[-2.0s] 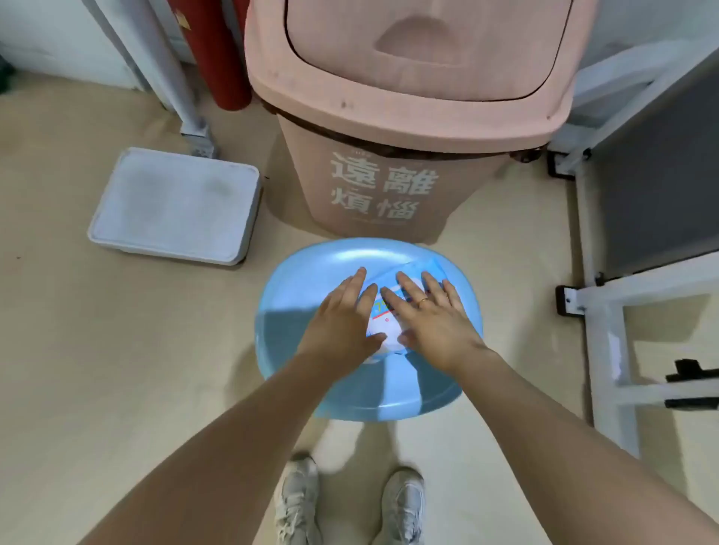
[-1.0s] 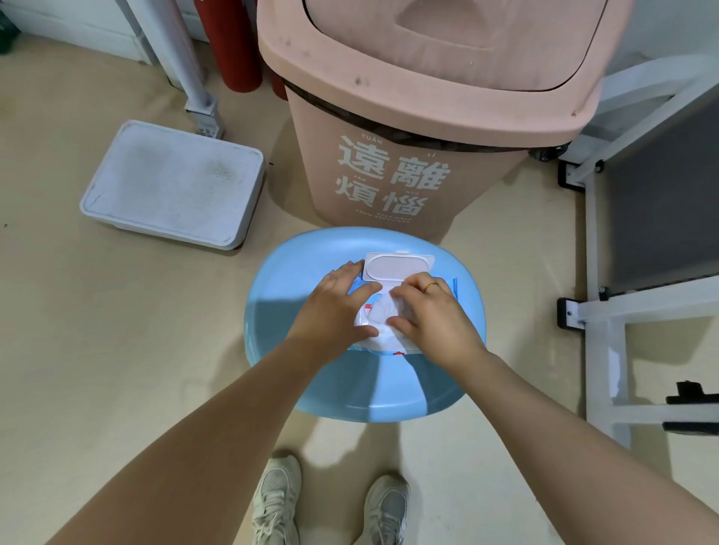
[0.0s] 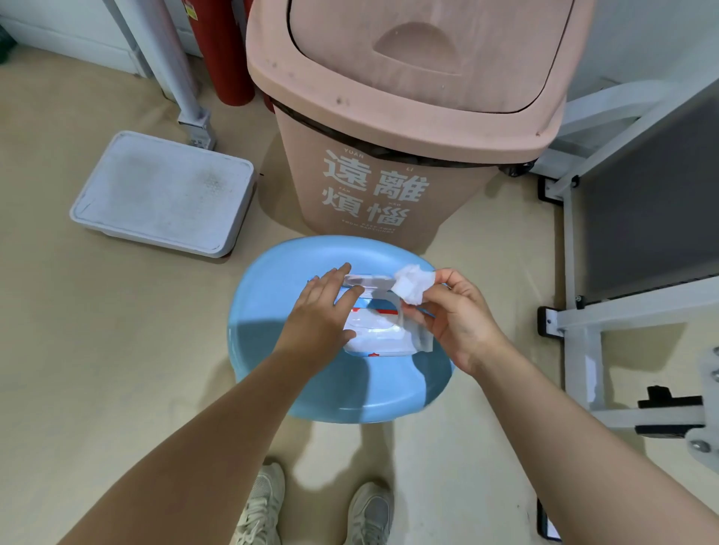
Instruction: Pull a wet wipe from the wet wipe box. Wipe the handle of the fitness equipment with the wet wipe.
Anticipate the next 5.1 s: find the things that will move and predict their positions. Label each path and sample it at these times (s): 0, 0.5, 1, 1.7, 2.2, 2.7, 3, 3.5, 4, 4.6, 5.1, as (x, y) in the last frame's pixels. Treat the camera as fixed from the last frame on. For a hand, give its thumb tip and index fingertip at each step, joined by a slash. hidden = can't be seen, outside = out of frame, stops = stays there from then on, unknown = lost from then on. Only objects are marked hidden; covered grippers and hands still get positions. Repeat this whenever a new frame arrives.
white wet wipe: (412, 283) (464, 284) hidden hidden hidden hidden hidden hidden hidden hidden outside
left hand: (338, 344)/(352, 300) (415, 255)/(421, 266) unknown
right hand: (415, 292)/(423, 283) (473, 270)/(487, 265) unknown

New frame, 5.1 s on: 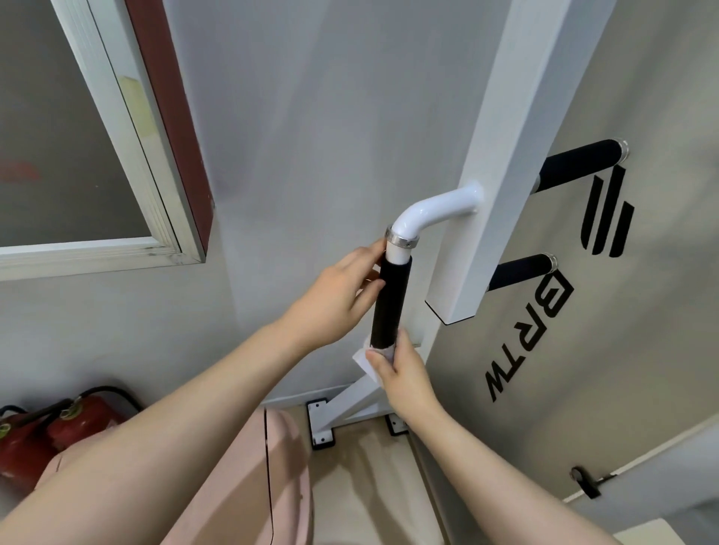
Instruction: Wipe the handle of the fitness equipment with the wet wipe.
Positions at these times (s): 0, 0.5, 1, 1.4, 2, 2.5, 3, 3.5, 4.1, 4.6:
white wet wipe: (372, 360) (383, 291) (360, 284) (365, 300) (373, 328) (397, 287) (373, 316) (383, 289) (346, 311) (395, 400)
left hand: (379, 277)/(391, 239) (321, 266)/(371, 231) (308, 262)/(362, 223) (370, 267)/(388, 232) (390, 247)/(402, 240) (395, 251)/(407, 240) (393, 249)/(404, 240) (394, 248)/(396, 232) (391, 245)/(394, 246) (383, 237)/(388, 235)
right hand: (372, 341)/(377, 321) (384, 319)/(368, 313) (385, 311)/(369, 291) (381, 333)/(377, 334) (392, 293)/(367, 300) (393, 298)/(378, 248) (358, 312)/(375, 310) (362, 281)/(367, 261) (379, 336)/(350, 309) (400, 361)/(388, 361)

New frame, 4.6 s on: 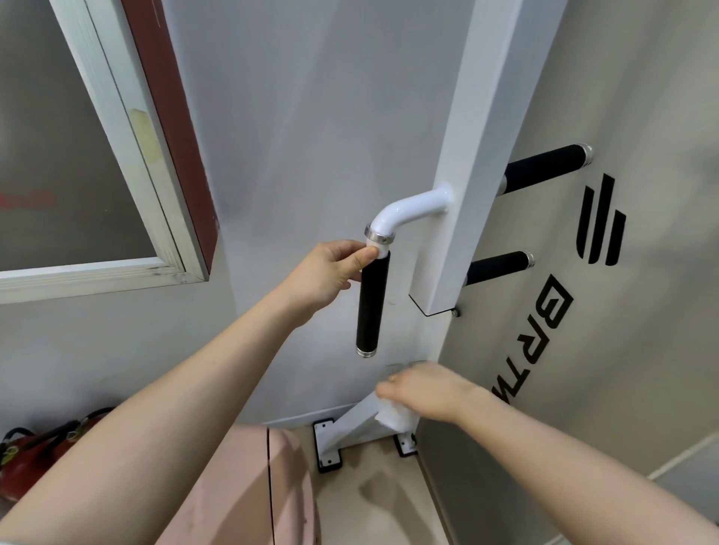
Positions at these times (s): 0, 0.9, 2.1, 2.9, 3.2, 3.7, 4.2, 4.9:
white wet wipe: (397, 415) (484, 276) (491, 252) (483, 247) (479, 251) (463, 276) (504, 263) (558, 191)
left hand: (377, 250)/(382, 249) (424, 302)/(476, 228) (416, 264)/(448, 209) (417, 260)/(448, 208) (417, 263)/(448, 208) (418, 265)/(451, 210) (419, 266)/(452, 211) (483, 194)/(508, 139)
right hand: (400, 375)/(388, 375) (499, 281)/(476, 256) (458, 282)/(457, 249) (476, 276)/(474, 243) (483, 260)/(483, 239) (460, 274)/(465, 264) (494, 273)/(487, 268) (581, 199)/(569, 173)

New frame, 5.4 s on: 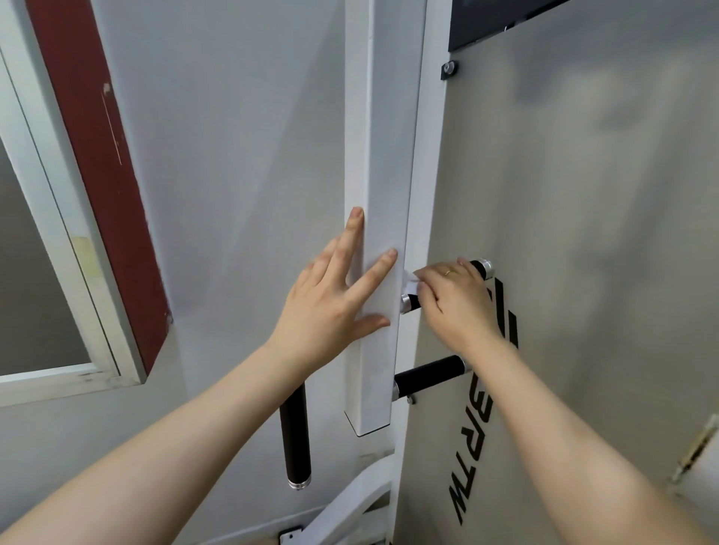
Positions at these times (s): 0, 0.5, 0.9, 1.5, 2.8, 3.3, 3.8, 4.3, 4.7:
white wet wipe: (413, 284) (407, 287) (423, 273) (473, 275) (454, 289) (468, 259) (417, 279) (424, 265) (423, 267)
right hand: (419, 283)/(411, 284) (419, 288)/(407, 280) (431, 289)/(418, 274) (473, 269)/(466, 271) (448, 279)/(448, 276) (465, 279)/(457, 270) (414, 283)/(405, 278) (433, 262)/(425, 265) (450, 265)/(440, 261)

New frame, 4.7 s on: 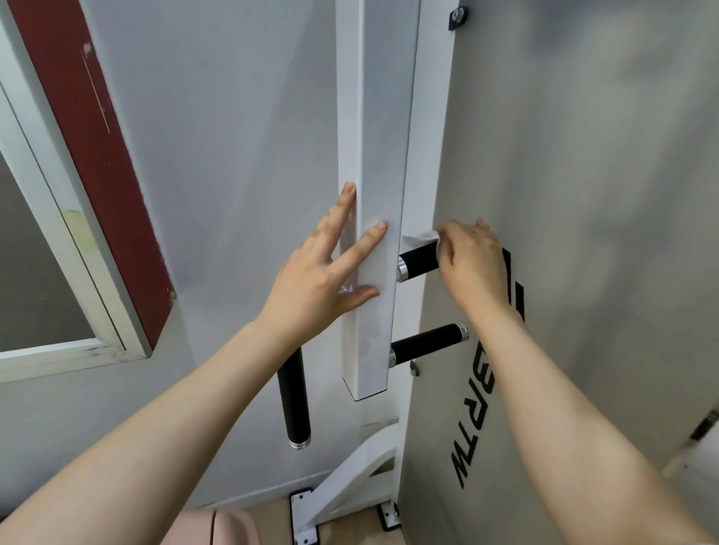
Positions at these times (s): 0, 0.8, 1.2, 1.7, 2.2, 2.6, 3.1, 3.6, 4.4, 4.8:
white wet wipe: (427, 237) (447, 271) (443, 273) (473, 265) (417, 238) (456, 281) (414, 383) outside hidden hidden
left hand: (372, 281)/(379, 223) (368, 276)/(375, 221) (368, 278)/(375, 221) (371, 277)/(376, 222) (368, 278)/(373, 222) (344, 314)/(347, 255) (327, 367)/(337, 310) outside unknown
right hand: (455, 234)/(445, 231) (436, 265)/(449, 253) (440, 263)/(445, 249) (482, 261)/(472, 245) (450, 265)/(424, 240) (465, 310)/(451, 275) (433, 384)/(411, 372) outside unknown

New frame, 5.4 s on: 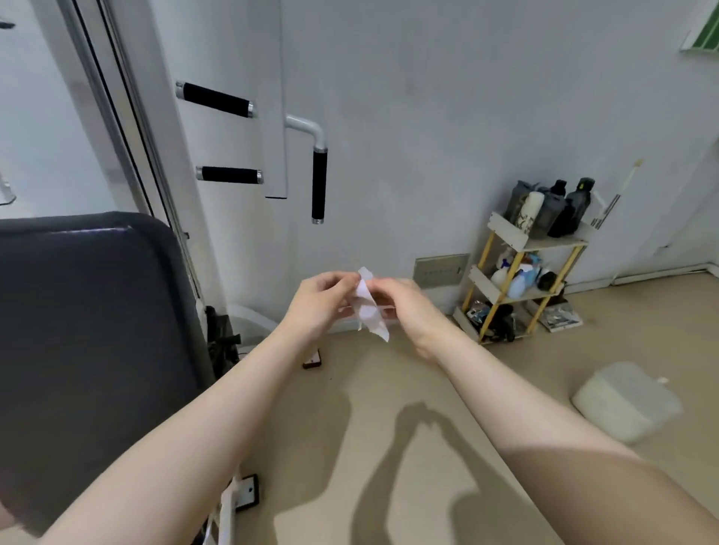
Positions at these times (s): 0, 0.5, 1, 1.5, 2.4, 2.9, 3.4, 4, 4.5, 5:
white wet wipe: (368, 306) (343, 218) (334, 167) (321, 194) (320, 174) (319, 174) (328, 161) (320, 167) (314, 172) (327, 161)
left hand: (358, 278)/(366, 289) (337, 197)/(335, 189) (314, 162)/(316, 152) (313, 159)/(318, 148) (312, 161)/(315, 155) (311, 160)/(315, 155) (312, 160)/(320, 154) (315, 163)/(316, 153) (316, 158)/(314, 149) (319, 156)/(308, 144)
right hand: (365, 280)/(350, 303) (347, 207)/(348, 206) (326, 149)/(319, 153) (320, 197)/(316, 190) (314, 170)/(313, 158) (315, 175)/(315, 164) (329, 175)/(325, 154) (324, 202)/(323, 209) (325, 182)/(323, 189) (319, 152)/(310, 154)

